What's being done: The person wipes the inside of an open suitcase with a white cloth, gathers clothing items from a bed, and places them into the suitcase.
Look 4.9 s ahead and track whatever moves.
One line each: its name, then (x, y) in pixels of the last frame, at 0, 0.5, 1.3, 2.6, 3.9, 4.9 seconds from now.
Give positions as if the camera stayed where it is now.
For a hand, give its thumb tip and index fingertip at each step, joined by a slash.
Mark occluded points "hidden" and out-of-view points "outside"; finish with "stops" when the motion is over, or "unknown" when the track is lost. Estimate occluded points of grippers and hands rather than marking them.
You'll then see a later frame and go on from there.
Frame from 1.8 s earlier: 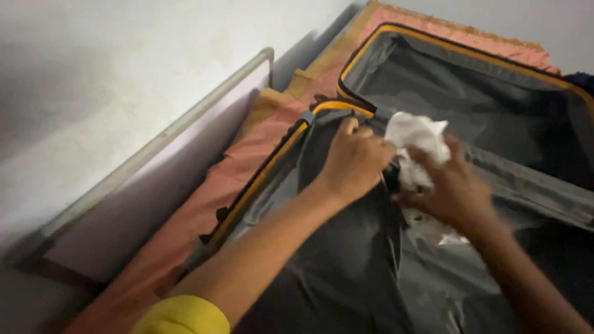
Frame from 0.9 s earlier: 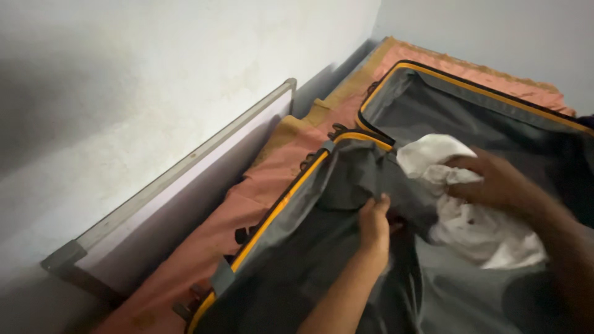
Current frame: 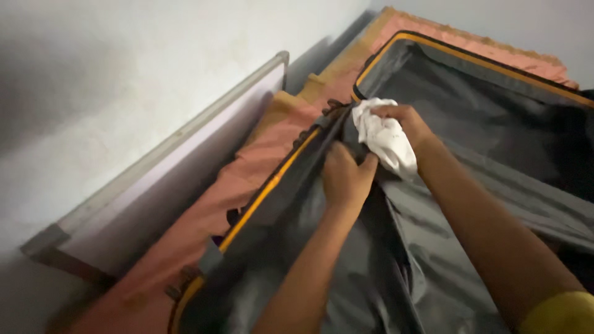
white cloth: (385, 137) (409, 127) (424, 112) (372, 162) (473, 265) (229, 98)
left hand: (369, 151)/(354, 155) (344, 129)/(346, 129) (341, 117)/(345, 121) (343, 130)/(350, 134) (300, 184)/(299, 167) (253, 167)/(232, 155)
right hand: (374, 118)/(369, 120) (415, 120)/(411, 106) (439, 104)/(447, 81) (362, 143)/(364, 126) (468, 165)/(503, 135) (278, 89)/(296, 47)

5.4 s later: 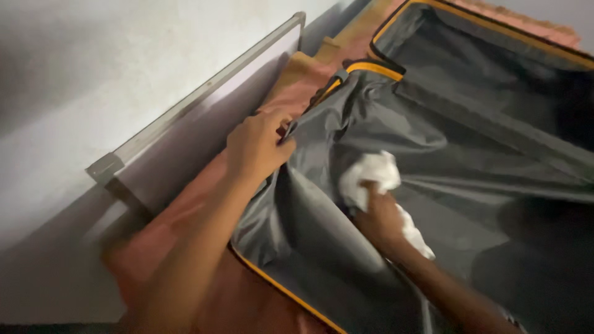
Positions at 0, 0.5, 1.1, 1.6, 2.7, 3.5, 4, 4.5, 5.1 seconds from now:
white cloth: (381, 195) (294, 87) (331, 260) (298, 134) (409, 237) stops
left hand: (293, 140)/(287, 126) (276, 110)/(281, 117) (285, 111)/(290, 121) (264, 124)/(269, 128) (322, 227)/(315, 210) (298, 173)/(296, 177) (285, 162)/(283, 175) (279, 161)/(286, 169) (279, 155)/(284, 166)
right hand: (373, 223)/(381, 200) (326, 82)/(326, 65) (326, 295)/(315, 269) (357, 91)/(319, 89) (344, 186)/(337, 189) (341, 157)/(330, 174) (338, 150)/(337, 153) (346, 42)/(289, 112) (338, 82)/(317, 116)

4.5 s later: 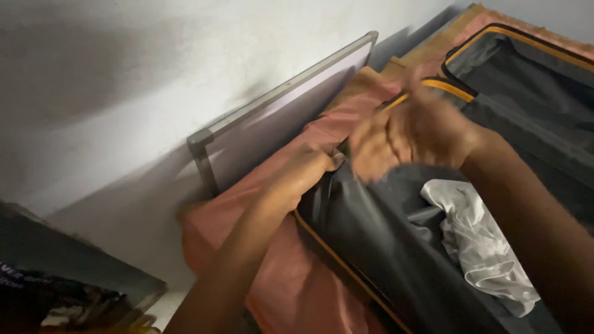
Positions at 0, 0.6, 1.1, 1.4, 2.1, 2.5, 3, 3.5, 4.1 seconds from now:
white cloth: (478, 243) (478, 243) (478, 243) (478, 243) (499, 243) (402, 184) (394, 131) outside (478, 228)
left hand: (341, 159)/(346, 168) (341, 154)/(343, 164) (349, 158)/(344, 168) (363, 189)/(359, 181) (343, 202)/(351, 168) (345, 174)/(366, 122) (334, 153)/(329, 117) (346, 164)/(364, 133) (344, 173)/(363, 142)
right hand: (434, 52)/(363, 113) (413, 90)/(382, 121) (387, 143)/(380, 123) (369, 180)/(357, 158) (479, 220)/(497, 193) (385, 173)/(394, 159) (399, 107)/(405, 98) outside/(593, 196) (446, 215)/(460, 200)

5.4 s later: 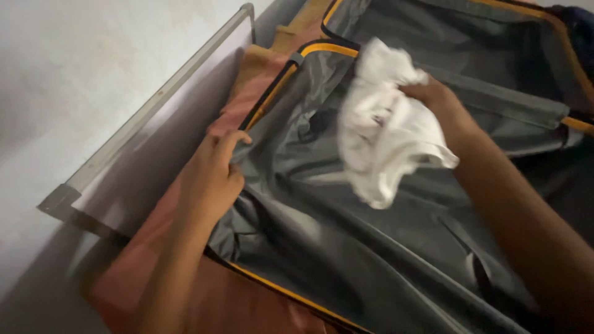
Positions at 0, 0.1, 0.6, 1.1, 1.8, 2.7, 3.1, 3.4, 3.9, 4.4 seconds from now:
white cloth: (388, 125) (429, 152) (461, 217) (353, 181) (265, 118) (515, 236) (543, 252) outside outside outside
left hand: (232, 167)/(244, 140) (234, 165)/(247, 140) (235, 169)/(250, 149) (242, 172)/(254, 152) (243, 168)/(228, 124) (272, 167)/(261, 128) (287, 188)/(292, 145) (282, 218)/(299, 182) (317, 200)/(322, 161) outside
right hand: (383, 125)/(379, 125) (409, 140)/(411, 137) (439, 220)/(471, 201) (335, 188)/(352, 181) (265, 99)/(251, 103) (518, 247)/(524, 210) (549, 260)/(554, 227) outside outside outside

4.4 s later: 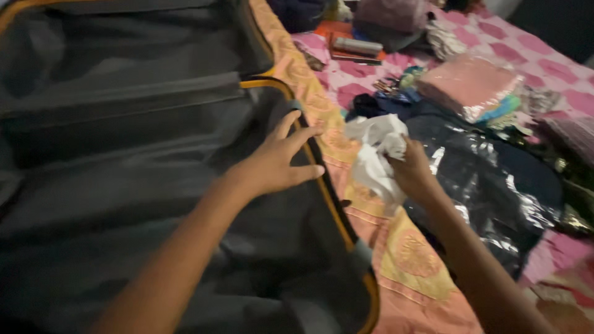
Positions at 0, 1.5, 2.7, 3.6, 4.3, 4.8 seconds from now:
white cloth: (379, 156) (331, 123) stops
left hand: (318, 175)/(321, 133) (207, 209)/(186, 154) (67, 209)/(51, 190) (45, 180)/(45, 167) (19, 187)/(28, 173) outside
right hand: (384, 157)/(382, 145) (271, 151)/(260, 127) (244, 169)/(233, 153) (199, 149)/(207, 145) (247, 132)/(255, 126) (274, 272)/(279, 276)

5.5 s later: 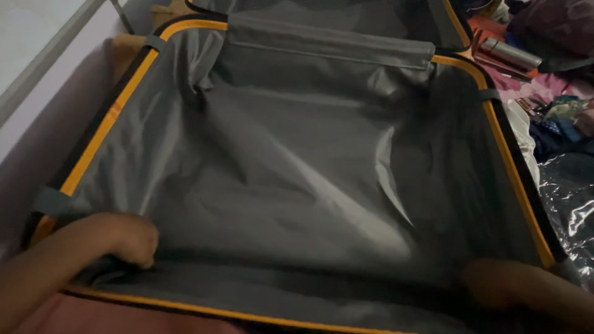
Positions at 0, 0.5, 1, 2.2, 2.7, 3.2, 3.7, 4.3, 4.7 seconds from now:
dark garment in clear plastic cover: (569, 209) (569, 209) (569, 209) (569, 209) outside outside (586, 256) (593, 257) outside
left hand: (145, 265)/(138, 260) (163, 263)/(151, 264) (319, 173)/(310, 148) outside (578, 199)/(560, 176) (526, 191)/(492, 200) (517, 198)/(498, 209) (525, 201)/(497, 214) (548, 196)/(529, 195)
right hand: (474, 301)/(475, 301) (475, 281)/(483, 281) (456, 205)/(464, 175) outside outside outside outside outside outside

